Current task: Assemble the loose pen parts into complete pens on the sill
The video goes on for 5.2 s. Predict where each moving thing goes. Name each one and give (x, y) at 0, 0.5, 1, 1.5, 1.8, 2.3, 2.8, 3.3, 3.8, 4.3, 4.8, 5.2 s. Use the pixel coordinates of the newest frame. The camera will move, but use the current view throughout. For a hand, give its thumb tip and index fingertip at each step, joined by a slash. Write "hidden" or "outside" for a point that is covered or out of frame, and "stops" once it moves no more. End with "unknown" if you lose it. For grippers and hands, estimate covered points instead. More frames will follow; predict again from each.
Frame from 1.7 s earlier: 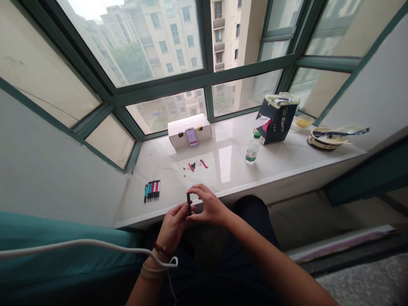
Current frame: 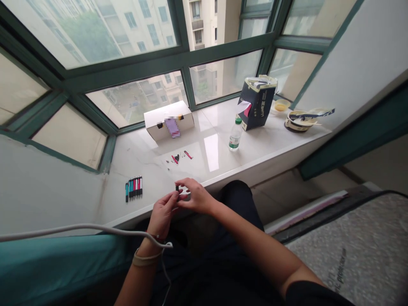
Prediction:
black pen barrel: (177, 190) (180, 191) (180, 191) (170, 190) hidden hidden hidden hidden (184, 179) stops
left hand: (178, 194)/(182, 191) (179, 197)/(182, 194) (179, 200)/(180, 199) (173, 199)/(173, 194) (178, 184)/(176, 182) (185, 178)/(186, 176) (186, 177)/(186, 176) (187, 178)/(187, 177) (187, 180)/(186, 178) (188, 181)/(187, 178) (185, 180)/(185, 178) (184, 178)/(184, 177)
right hand: (177, 204)/(174, 186) (182, 182)/(179, 186) (184, 184)/(177, 190) (172, 192)/(169, 187) (184, 177)/(183, 176) (187, 179)/(184, 177) (188, 179)/(185, 177) (189, 179)/(185, 177) (188, 179)/(186, 179) (187, 176)/(186, 172) stops

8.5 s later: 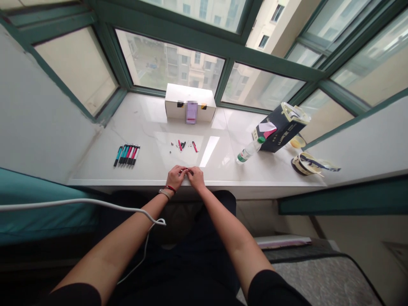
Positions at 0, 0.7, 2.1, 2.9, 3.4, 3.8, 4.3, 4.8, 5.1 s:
black pen barrel: (185, 170) (185, 170) (157, 160) (160, 161) (161, 163) (167, 165) (181, 174) (164, 166) (163, 166)
red pen barrel: (194, 146) (194, 146) (194, 146) (194, 146) (204, 155) (202, 163) (190, 172) (196, 166) (196, 164)
left hand: (187, 170)/(187, 170) (186, 170)/(187, 170) (161, 157)/(160, 157) (161, 159)/(165, 157) (164, 160)/(165, 160) (170, 162)/(172, 164) (183, 174)/(186, 174) (168, 169)/(170, 167) (167, 167)/(168, 164)
right hand: (187, 171)/(186, 171) (186, 171)/(186, 170) (193, 148)/(196, 145) (195, 148)/(196, 147) (203, 151)/(205, 150) (202, 162)/(204, 162) (188, 174)/(190, 172) (195, 167)/(195, 167) (197, 166)/(198, 166)

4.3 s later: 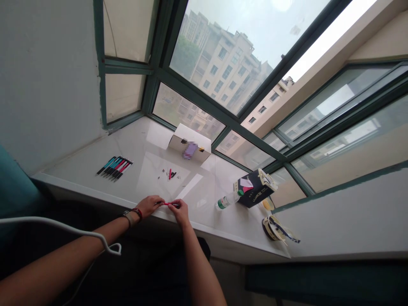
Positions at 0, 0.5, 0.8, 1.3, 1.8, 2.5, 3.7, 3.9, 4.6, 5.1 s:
black pen barrel: (160, 203) (147, 189) stops
red pen barrel: (171, 204) (178, 198) stops
left hand: (164, 203)/(166, 204) (151, 193)/(153, 192) (152, 191)/(153, 189) (169, 175)/(169, 178) (170, 177)/(169, 181) (173, 195)/(171, 196) (142, 176)/(139, 177) (141, 175)/(140, 175) (152, 177)/(153, 176) (162, 170)/(161, 170)
right hand: (169, 205)/(171, 204) (177, 200)/(177, 199) (179, 199)/(180, 199) stops

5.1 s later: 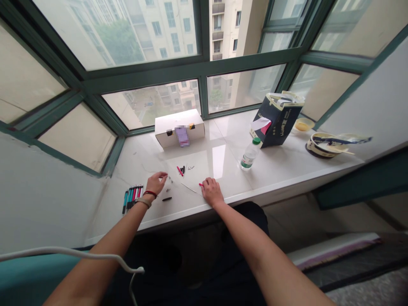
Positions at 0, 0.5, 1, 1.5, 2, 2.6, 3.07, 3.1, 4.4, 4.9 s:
left hand: (167, 176)/(167, 176) (178, 172)/(179, 170) (179, 174)/(180, 172) (180, 173)/(180, 172) (179, 174)/(180, 172) (179, 174)/(180, 176) (177, 175)/(179, 175) (177, 175)/(178, 175) (175, 174)/(177, 173) (188, 181)/(190, 180)

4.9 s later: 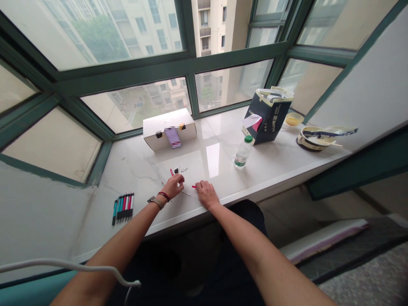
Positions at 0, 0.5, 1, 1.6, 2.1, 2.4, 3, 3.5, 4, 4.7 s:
left hand: (181, 184)/(184, 184) (190, 185)/(193, 186) (183, 179)/(187, 178) (171, 183)/(171, 183) (179, 186)/(180, 184) (189, 188)/(191, 187) (189, 185)/(192, 186) (191, 186)/(193, 189) (177, 193)/(181, 191) (176, 191)/(179, 191)

